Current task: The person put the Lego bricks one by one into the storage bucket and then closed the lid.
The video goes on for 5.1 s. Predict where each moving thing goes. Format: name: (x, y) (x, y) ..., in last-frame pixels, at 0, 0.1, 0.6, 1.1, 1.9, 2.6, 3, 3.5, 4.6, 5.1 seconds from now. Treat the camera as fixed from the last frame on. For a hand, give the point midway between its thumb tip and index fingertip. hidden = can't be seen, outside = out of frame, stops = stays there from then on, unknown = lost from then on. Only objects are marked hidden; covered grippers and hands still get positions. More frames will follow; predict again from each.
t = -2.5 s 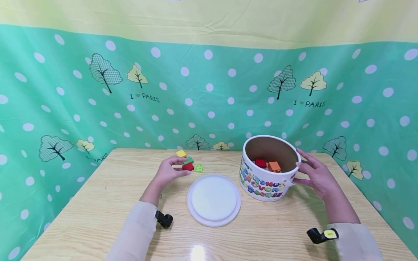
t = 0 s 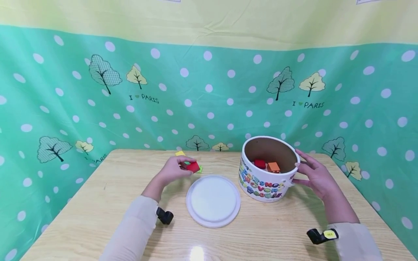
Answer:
red Lego brick: (193, 167) (196, 166) (211, 161) (226, 156) (249, 152) hidden hidden hidden hidden hidden
left hand: (191, 168) (194, 167) (210, 162) (226, 156) (249, 153) (236, 146) (212, 153) (195, 163) (197, 173) (196, 173)

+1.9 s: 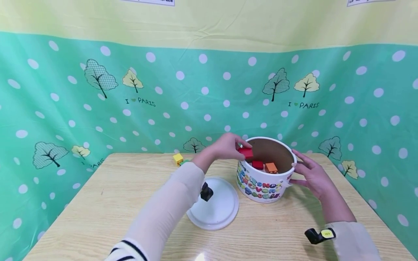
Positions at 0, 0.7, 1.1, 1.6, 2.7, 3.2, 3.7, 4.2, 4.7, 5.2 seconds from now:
lime green Lego brick: (196, 172) (196, 172) (196, 172) (196, 172) (196, 173) (193, 173) (192, 172) (197, 172) (205, 172) (210, 171)
left hand: (246, 154) (233, 147) (209, 154) (192, 165) (195, 175) (194, 175) (192, 174) (197, 174) (204, 174) (210, 173)

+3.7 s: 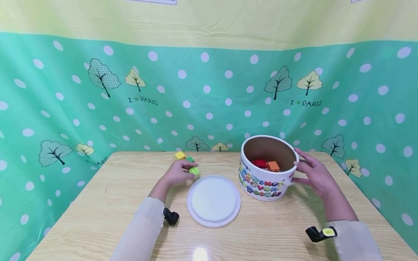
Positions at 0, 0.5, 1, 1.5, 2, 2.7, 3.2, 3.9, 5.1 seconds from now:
lime green Lego brick: (194, 170) (199, 170) (206, 170) (212, 169) (221, 166) (239, 159) (250, 152) (258, 154) hidden
left hand: (194, 172) (199, 172) (206, 172) (212, 171) (223, 168) (240, 161) (252, 154) (256, 149) (210, 146)

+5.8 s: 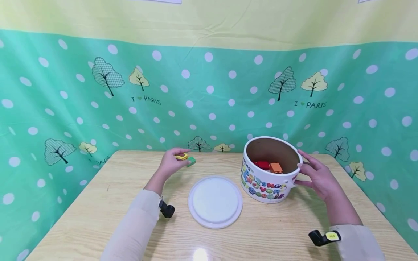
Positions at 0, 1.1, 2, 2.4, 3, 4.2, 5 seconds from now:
yellow Lego brick: (182, 157) (182, 156) (184, 159) (182, 162) (184, 165) (199, 163) (217, 164)
left hand: (187, 157) (179, 157) (181, 161) (179, 164) (180, 165) (195, 164) (212, 167)

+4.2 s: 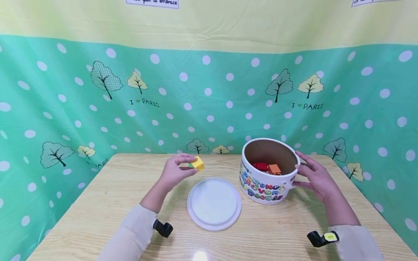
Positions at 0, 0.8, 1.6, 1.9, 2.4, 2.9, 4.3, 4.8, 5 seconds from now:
yellow Lego brick: (197, 164) (215, 165) (234, 160) (241, 162) (250, 159) (257, 158) hidden hidden hidden
left hand: (194, 166) (211, 168) (230, 163) (237, 164) (248, 162) (256, 160) (234, 155) (215, 157) (207, 159)

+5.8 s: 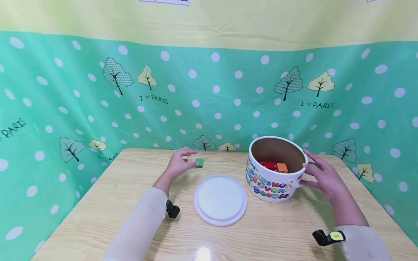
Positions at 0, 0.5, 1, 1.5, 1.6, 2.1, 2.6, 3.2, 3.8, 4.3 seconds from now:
dark green Lego brick: (199, 162) (199, 162) (199, 163) (196, 167) (196, 167) (196, 167) (201, 166) (211, 164) (224, 162) (237, 160)
left hand: (195, 159) (197, 163) (197, 165) (194, 168) (193, 169) (194, 168) (199, 167) (210, 165) (223, 164) (237, 162)

